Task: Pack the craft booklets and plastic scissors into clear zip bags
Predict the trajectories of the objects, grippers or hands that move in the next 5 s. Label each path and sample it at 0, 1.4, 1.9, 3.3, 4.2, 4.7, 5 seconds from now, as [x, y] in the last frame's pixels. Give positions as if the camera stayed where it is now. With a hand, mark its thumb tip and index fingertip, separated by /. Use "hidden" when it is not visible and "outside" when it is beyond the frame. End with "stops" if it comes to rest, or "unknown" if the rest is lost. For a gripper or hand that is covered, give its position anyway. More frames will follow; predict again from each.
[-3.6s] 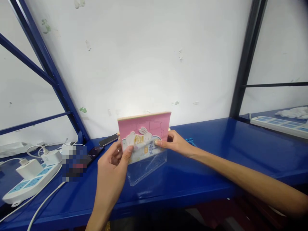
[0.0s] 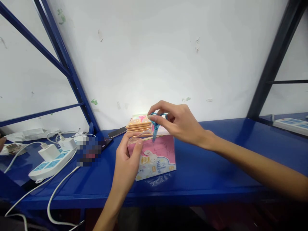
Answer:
pink craft booklet with rabbit cover: [155, 158] [155, 159] [155, 159] [155, 159] [163, 174] stops
clear zip bag: [155, 160] [155, 160] [155, 161] [155, 161] [163, 176] stops
blue plastic scissors: hidden [151, 146] [153, 146] [161, 162] [172, 173] stops
left hand: [143, 138]/[142, 134] [143, 144]/[142, 135] [143, 147]/[142, 134] [141, 142]/[142, 134] [146, 155]/[148, 155] [155, 156]/[159, 153] [153, 158]/[158, 153]
right hand: [150, 118]/[150, 118] [150, 138]/[147, 138] [152, 138]/[149, 137] [154, 146]/[161, 152] [166, 150]/[163, 151] [167, 147]/[163, 146] [169, 147]/[164, 150]

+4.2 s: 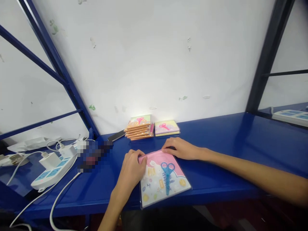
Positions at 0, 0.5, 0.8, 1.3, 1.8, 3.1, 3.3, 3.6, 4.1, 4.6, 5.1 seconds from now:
left hand: [144, 157]/[147, 157] [153, 158]/[157, 154] [151, 160]/[157, 154] [149, 157]/[152, 146] [149, 156]/[153, 158] [159, 161]/[161, 162] [159, 161]/[164, 162] [158, 162]/[162, 160] [156, 163]/[160, 161] [145, 161]/[145, 163] [151, 156]/[152, 160]
right hand: [164, 151]/[162, 152] [165, 148]/[161, 147] [167, 148]/[163, 151] [169, 150]/[160, 146] [171, 152]/[165, 152] [172, 152]/[166, 157] [171, 153]/[163, 157] [171, 154]/[162, 158] [171, 152]/[163, 157] [176, 146]/[171, 152] [166, 148]/[166, 150]

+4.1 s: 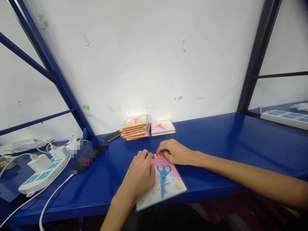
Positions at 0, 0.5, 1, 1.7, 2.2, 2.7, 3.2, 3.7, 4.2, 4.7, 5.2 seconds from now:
pink craft booklet with rabbit cover: [159, 178] [159, 178] [159, 179] [157, 182] [140, 164] [132, 123] [131, 123] [132, 122] [133, 120] stops
clear zip bag: [159, 180] [159, 179] [159, 179] [157, 183] [140, 165] [132, 124] [131, 124] [132, 123] [133, 121] stops
blue plastic scissors: [164, 177] [164, 176] [164, 177] [164, 180] [147, 159] [136, 120] [137, 121] [137, 120] [138, 119] stops
yellow craft paper booklet: [163, 127] [163, 127] [163, 127] [163, 127] [163, 127] [163, 127] [163, 127] [163, 127] [163, 127] [161, 131] [155, 157]
lilac booklet cover sleeve: [158, 128] [158, 128] [158, 128] [158, 128] [158, 128] [158, 128] [158, 128] [158, 128] [157, 131] [156, 133] [152, 163]
pink plastic scissors: [160, 126] [160, 126] [160, 126] [160, 126] [160, 126] [160, 126] [160, 126] [160, 126] [160, 129] [160, 131] [151, 155]
clear zip bag: [163, 128] [163, 128] [163, 128] [163, 128] [163, 128] [163, 128] [163, 128] [163, 128] [162, 130] [161, 131] [156, 158]
left hand: [151, 163]/[155, 161] [141, 161]/[141, 163] [146, 156]/[148, 160] [142, 156]/[146, 158] [127, 147]/[127, 146] [113, 144]/[116, 138] [118, 146]/[121, 140] [120, 146]/[123, 142] [119, 146]/[123, 144] [130, 148]/[132, 149] [148, 161]/[149, 153]
right hand: [166, 152]/[158, 157] [171, 146]/[166, 152] [161, 148]/[162, 150] [158, 148]/[162, 152] [161, 164]/[156, 163] [145, 123]/[145, 127] [153, 131]/[151, 129] [132, 138]/[123, 133] [145, 124]/[141, 122] [165, 141]/[162, 131] [167, 152]/[162, 153]

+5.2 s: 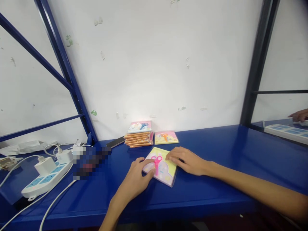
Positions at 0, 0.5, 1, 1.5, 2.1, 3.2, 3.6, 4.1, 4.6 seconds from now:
yellow craft paper booklet: [161, 166] [165, 163] [167, 163] [166, 163] [166, 160] [186, 148] [187, 143] [187, 152] [198, 129]
lilac booklet cover sleeve: [159, 171] [162, 168] [164, 168] [162, 167] [156, 162] [174, 152] [169, 144] [166, 152] [166, 149]
pink plastic scissors: [156, 163] [158, 162] [160, 161] [160, 161] [157, 155] stops
clear zip bag: [161, 167] [165, 164] [166, 164] [166, 163] [165, 161] [142, 160] [131, 159] stops
left hand: [153, 169]/[154, 161] [156, 170]/[154, 160] [156, 170]/[154, 161] [153, 168]/[142, 167] [153, 159]/[142, 150] unknown
right hand: [172, 161]/[166, 162] [175, 151]/[175, 153] [178, 148]/[179, 152] [182, 151]/[176, 153] [177, 152]/[176, 158] [184, 137]/[180, 141] [184, 135]/[178, 137] [175, 144]/[171, 146] [199, 127]/[196, 129]

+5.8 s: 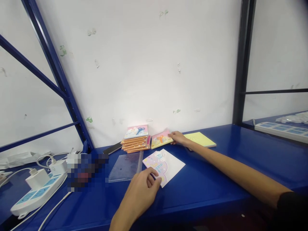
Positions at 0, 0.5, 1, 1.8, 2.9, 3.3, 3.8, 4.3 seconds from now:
lilac booklet cover sleeve: [164, 166] [179, 156] stops
pink craft paper booklet: [162, 137] [167, 127] [170, 170] [150, 155] [151, 151] [150, 153] [149, 155] [142, 152]
yellow booklet cover sleeve: [162, 141] [167, 132] [180, 170] [159, 151] [159, 146] [159, 149] [157, 152] [151, 148]
orange plastic scissors: [160, 138] [165, 128] [171, 165] [151, 150] [154, 145] [153, 147] [150, 150] [145, 147]
clear zip bag: [162, 139] [166, 129] [176, 170] [154, 155] [153, 151] [152, 153] [167, 144] [172, 133]
left hand: [159, 177]/[160, 178] [153, 168]/[157, 161] [160, 168]/[159, 160] [146, 159]/[142, 157] [137, 158]/[137, 157] [144, 159]/[144, 162] [142, 164]/[142, 159] [133, 161]/[133, 156]
right hand: [167, 136]/[167, 135] [173, 123]/[178, 127] unknown

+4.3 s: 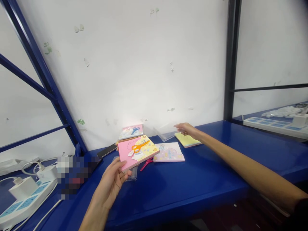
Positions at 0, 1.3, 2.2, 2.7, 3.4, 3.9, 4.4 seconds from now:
pink craft paper booklet: [136, 152] [137, 153] [147, 155] [163, 172] [175, 182] stops
yellow booklet cover sleeve: [146, 148] [147, 149] [161, 140] [181, 149] [210, 162] stops
orange plastic scissors: [139, 147] hidden hidden [145, 159] stops
left hand: [127, 162]/[127, 157] [130, 161]/[128, 156] [139, 163]/[139, 156] [147, 174]/[150, 167] [162, 179]/[162, 177] [109, 166]/[109, 173] [115, 171]/[115, 174]
right hand: [176, 127]/[174, 127] [157, 146]/[156, 147] [163, 134]/[160, 136] unknown

